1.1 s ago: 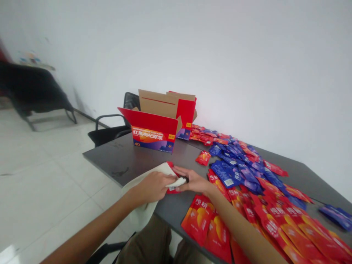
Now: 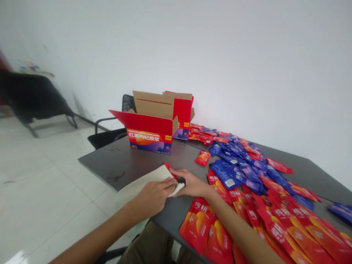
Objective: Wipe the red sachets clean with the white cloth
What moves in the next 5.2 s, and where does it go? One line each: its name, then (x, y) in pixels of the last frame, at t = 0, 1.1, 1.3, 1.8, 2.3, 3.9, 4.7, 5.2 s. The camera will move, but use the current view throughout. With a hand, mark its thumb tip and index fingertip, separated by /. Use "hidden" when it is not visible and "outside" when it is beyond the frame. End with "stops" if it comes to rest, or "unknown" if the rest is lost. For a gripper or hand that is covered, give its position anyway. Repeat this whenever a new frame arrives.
white cloth: (144, 187) (144, 186) (138, 185) (143, 184) (141, 183) (137, 182) stops
red sachet: (172, 175) (170, 181) (169, 182) (170, 184) (169, 184) (167, 182) stops
left hand: (165, 190)/(177, 183) (166, 187)/(177, 181) (164, 180)/(172, 175) (166, 186)/(176, 180) (166, 186)/(177, 180) (162, 182)/(172, 175) (161, 179)/(170, 174) (161, 179)/(170, 174)

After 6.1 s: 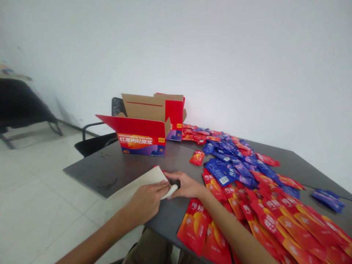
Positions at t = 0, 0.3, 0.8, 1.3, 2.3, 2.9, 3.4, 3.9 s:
white cloth: (135, 189) (136, 189) (131, 187) (128, 189) (128, 186) (131, 186) (126, 189) (111, 187)
red sachet: (164, 178) (165, 178) (162, 183) (161, 184) (160, 183) stops
left hand: (157, 191)/(170, 183) (157, 190)/(170, 183) (154, 185)/(165, 177) (154, 182)/(163, 176) (152, 184)/(162, 175) (152, 189)/(165, 180) (153, 185)/(163, 177) (130, 177)/(140, 167)
right hand: (167, 201)/(160, 174) (167, 200)/(159, 175) (167, 200)/(160, 174) (166, 198)/(160, 175) (166, 198)/(159, 175) (166, 199)/(161, 174) (165, 199)/(160, 177) (165, 192)/(163, 171)

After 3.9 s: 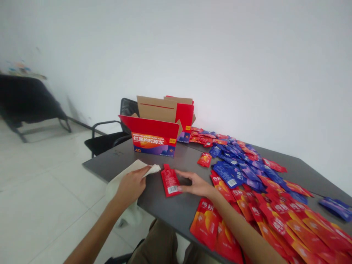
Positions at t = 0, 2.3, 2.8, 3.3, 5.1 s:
white cloth: (127, 183) hidden (128, 173) stops
red sachet: (171, 181) outside outside stops
right hand: (177, 191)/(174, 171) outside/(347, 237) outside (295, 200)/(287, 193) unknown

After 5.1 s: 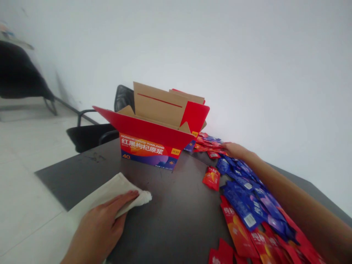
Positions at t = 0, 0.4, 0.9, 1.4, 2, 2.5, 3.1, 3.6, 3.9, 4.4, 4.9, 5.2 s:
white cloth: (107, 197) (109, 197) (104, 199) (102, 202) (99, 207) (100, 209) (98, 207) (106, 223) outside (142, 231) (147, 232) (142, 248)
red sachet: hidden (237, 154) (181, 218) (153, 227) stops
red sachet: hidden (230, 141) (175, 183) (179, 198) (179, 221) (173, 204) (184, 213) (180, 216) (179, 227) (185, 237) (188, 230) (189, 231)
left hand: (121, 210)/(137, 192) (122, 209)/(137, 192) (124, 207)/(138, 192) (124, 208)/(138, 193) (125, 204)/(136, 191) (125, 205)/(136, 192) (125, 205)/(136, 191) (123, 203)/(136, 187) (171, 216)/(187, 206) (173, 231)/(184, 222) (176, 254)/(190, 236) (182, 248)/(193, 231)

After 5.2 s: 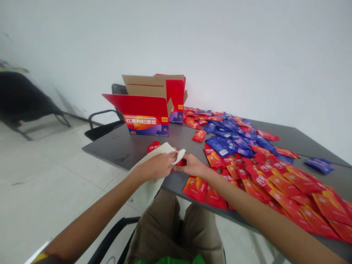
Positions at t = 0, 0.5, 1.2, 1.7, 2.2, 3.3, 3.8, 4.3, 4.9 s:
white cloth: (152, 169) (155, 174) (156, 177) (155, 174) (155, 175) (154, 175) (156, 167) (151, 170) (152, 168)
left hand: (174, 166)/(181, 160) (178, 166)/(183, 160) (175, 156)/(178, 154) (175, 159)/(176, 162) (173, 161)/(170, 167) (171, 161)/(176, 157) (175, 167)/(181, 163) (169, 160)/(177, 157) (172, 166)/(181, 161)
right hand: (175, 170)/(172, 163) (178, 170)/(177, 166) (176, 165)/(175, 160) (178, 166)/(174, 158) (175, 174)/(167, 151) (174, 175)/(174, 148) stops

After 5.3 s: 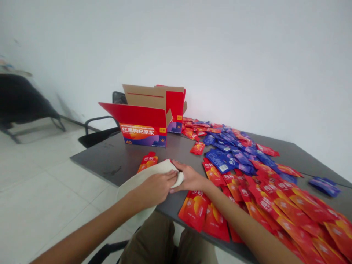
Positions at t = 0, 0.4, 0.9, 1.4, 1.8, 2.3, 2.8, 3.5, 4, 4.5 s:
red sachet: hidden hidden hidden (173, 176) (174, 176) (174, 178) (174, 181) (173, 181) (173, 177) (171, 167)
left hand: (168, 181)/(178, 175) (169, 181)/(178, 176) (168, 181)/(177, 175) (165, 172)/(173, 167) (165, 172)/(173, 168) (169, 181)/(179, 175) (169, 179)/(179, 173) (169, 180)/(178, 174) (166, 174)/(173, 170) (169, 184)/(179, 176)

